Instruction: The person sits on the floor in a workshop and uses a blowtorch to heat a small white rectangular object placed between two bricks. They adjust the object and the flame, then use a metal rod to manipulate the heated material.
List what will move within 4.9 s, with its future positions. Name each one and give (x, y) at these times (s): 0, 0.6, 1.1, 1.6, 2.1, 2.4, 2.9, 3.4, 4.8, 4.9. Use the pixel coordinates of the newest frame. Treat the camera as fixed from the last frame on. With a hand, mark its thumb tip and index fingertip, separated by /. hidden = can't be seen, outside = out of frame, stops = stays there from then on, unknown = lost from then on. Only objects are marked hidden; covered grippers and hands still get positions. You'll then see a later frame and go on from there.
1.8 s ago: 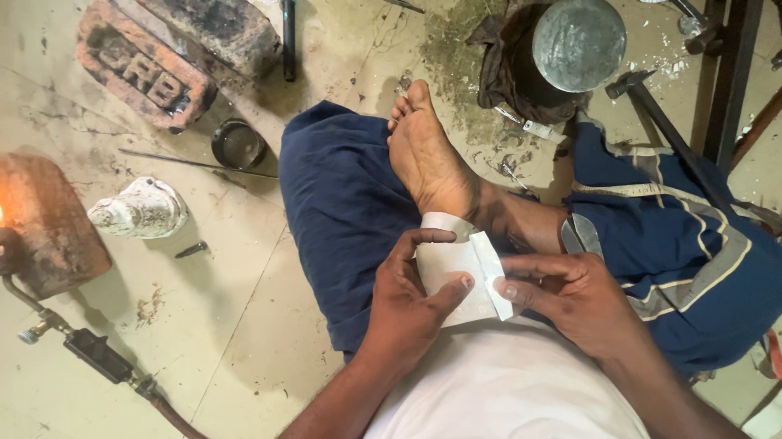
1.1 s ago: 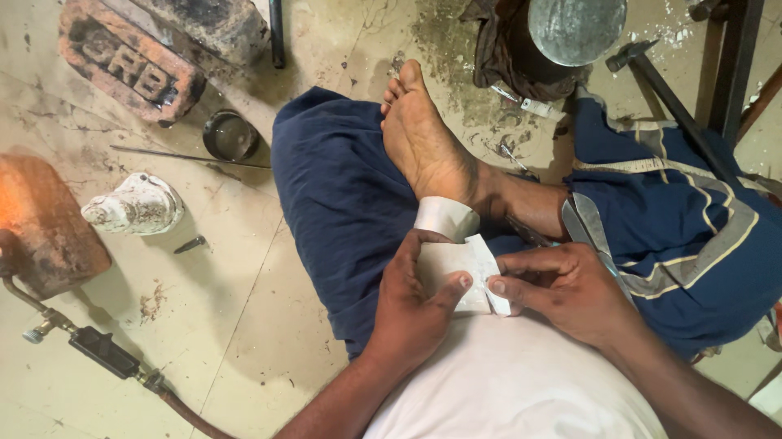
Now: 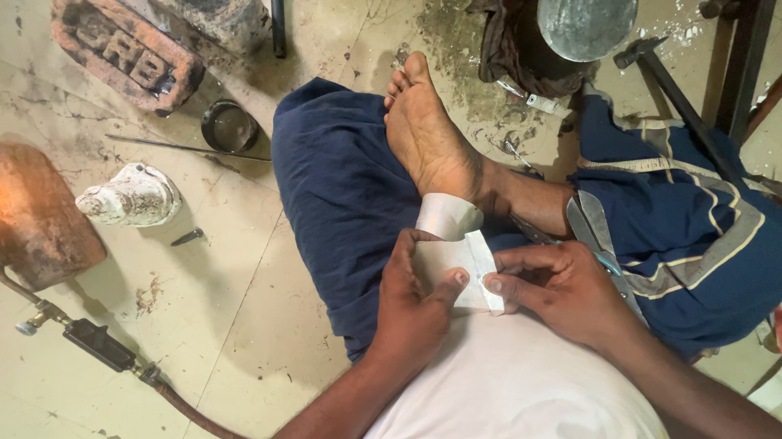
white rectangular metal sheet with edge strip: (457, 270) (460, 273) (455, 268) (455, 270) (454, 268) (452, 266) (446, 264) (448, 262) (571, 67) (575, 59)
left hand: (464, 271)/(440, 245) (464, 273)/(442, 246) (459, 270)/(438, 237) (458, 272)/(442, 243) (459, 270)/(442, 241) (457, 268)/(438, 240) (450, 267)/(429, 234) (447, 262)/(428, 231) (567, 68)/(553, 7) (567, 62)/outside
right hand: (491, 283)/(487, 270) (491, 285)/(487, 272) (496, 279)/(486, 261) (496, 279)/(485, 261) (494, 277)/(484, 260) (493, 275)/(483, 257) (493, 275)/(482, 255) (492, 278)/(486, 257) (590, 98)/(599, 78) (593, 90)/(605, 71)

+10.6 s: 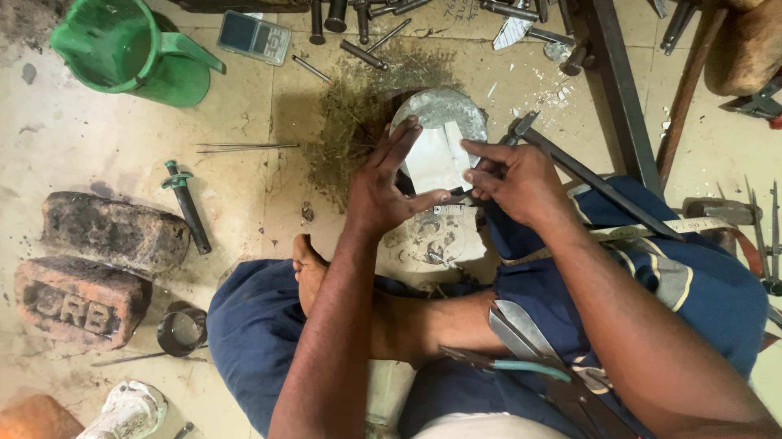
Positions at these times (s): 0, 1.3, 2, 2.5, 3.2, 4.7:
white rectangular metal sheet with edge strip: (437, 157) (440, 158) (417, 159) (113, 308) (88, 338) (82, 343)
left hand: (449, 198)/(418, 129) (454, 200)/(423, 123) (441, 194)/(394, 114) (172, 315)/(77, 298) (148, 333)/(78, 324) (146, 322)/(68, 327)
right hand: (467, 178)/(463, 147) (467, 178)/(463, 146) (460, 170)/(452, 119) (161, 281)/(120, 255) (116, 317)/(97, 300) (96, 332)/(82, 306)

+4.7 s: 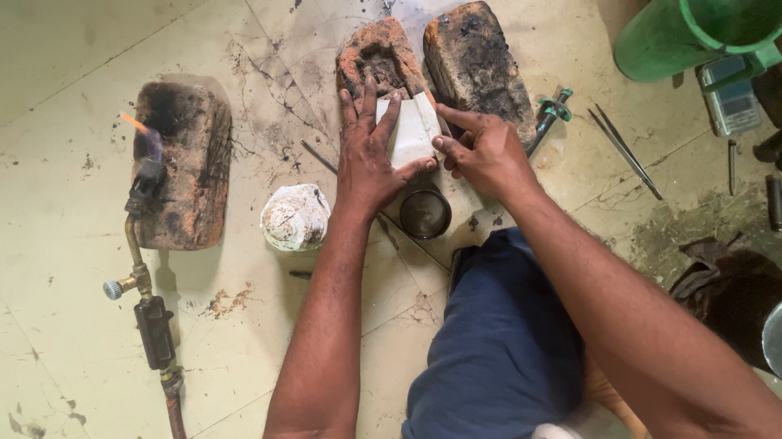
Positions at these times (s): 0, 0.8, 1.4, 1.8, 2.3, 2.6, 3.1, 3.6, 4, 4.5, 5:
white rectangular metal sheet with edge strip: (411, 130) (417, 125) (413, 129) (410, 127) (409, 126) (410, 129) (408, 127) (414, 129) (424, 111) stops
silver metal cup: (578, 427) (578, 427) (578, 427) (578, 427) (578, 427) (578, 427) (578, 427) (578, 427) (578, 427) outside outside
left hand: (431, 170)/(396, 95) (420, 169)/(389, 95) (420, 170)/(384, 103) (426, 170)/(387, 94) (427, 163)/(390, 91) (429, 168)/(390, 92) (430, 166)/(394, 96) (435, 169)/(393, 94) (471, 283)/(435, 228) (499, 365)/(493, 317) (391, 357)/(382, 323)
right hand: (435, 142)/(441, 108) (464, 144)/(470, 119) (452, 135)/(443, 118) (451, 143)/(441, 120) (444, 145)/(438, 126) (443, 146)/(440, 124) (440, 143)/(443, 117) (469, 159)/(469, 131) (667, 367)/(675, 318) outside outside

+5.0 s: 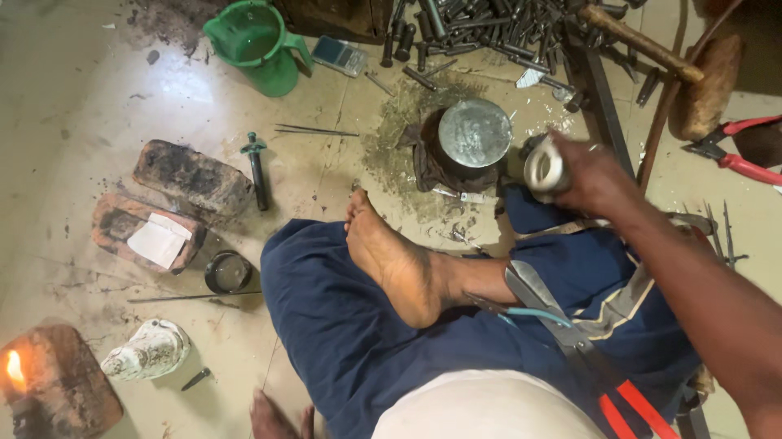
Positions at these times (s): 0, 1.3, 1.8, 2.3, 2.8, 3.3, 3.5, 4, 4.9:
gas blowtorch: (27, 417) (27, 417) (27, 417) (27, 417) outside outside outside (106, 386) (95, 383)
long metal tweezers: (316, 130) (316, 130) (316, 130) (316, 130) (282, 105) (270, 193) (283, 218) (302, 226) (325, 206)
silver metal cup: (549, 167) (526, 166) hidden hidden hidden hidden hidden hidden hidden
red-handled metal shears: (568, 334) (672, 354) hidden hidden hidden hidden hidden hidden hidden
left hand: (296, 393)/(250, 382) outside outside outside outside outside outside (181, 385)/(184, 378) (169, 388)/(176, 375)
right hand: (553, 203)/(552, 117) (580, 246)/(592, 204) unknown

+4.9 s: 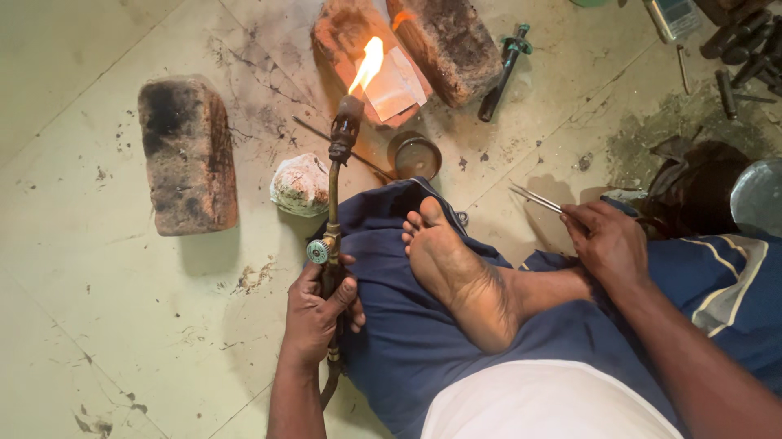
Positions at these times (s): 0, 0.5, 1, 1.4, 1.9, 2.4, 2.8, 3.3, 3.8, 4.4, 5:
long metal tweezers: (552, 206) (548, 206) (546, 203) (547, 208) (533, 182) (482, 170) (446, 156) (461, 141) (456, 104) (452, 103) (459, 159)
right hand: (562, 218)/(564, 207) (560, 219)/(560, 209) (561, 218)/(561, 205) (560, 223)/(558, 210) (544, 194)/(540, 183) (491, 183)/(488, 177) (455, 172)/(457, 174) (471, 151)/(470, 140) (472, 110)/(472, 99) (468, 112)/(469, 98) (472, 168)/(469, 163)

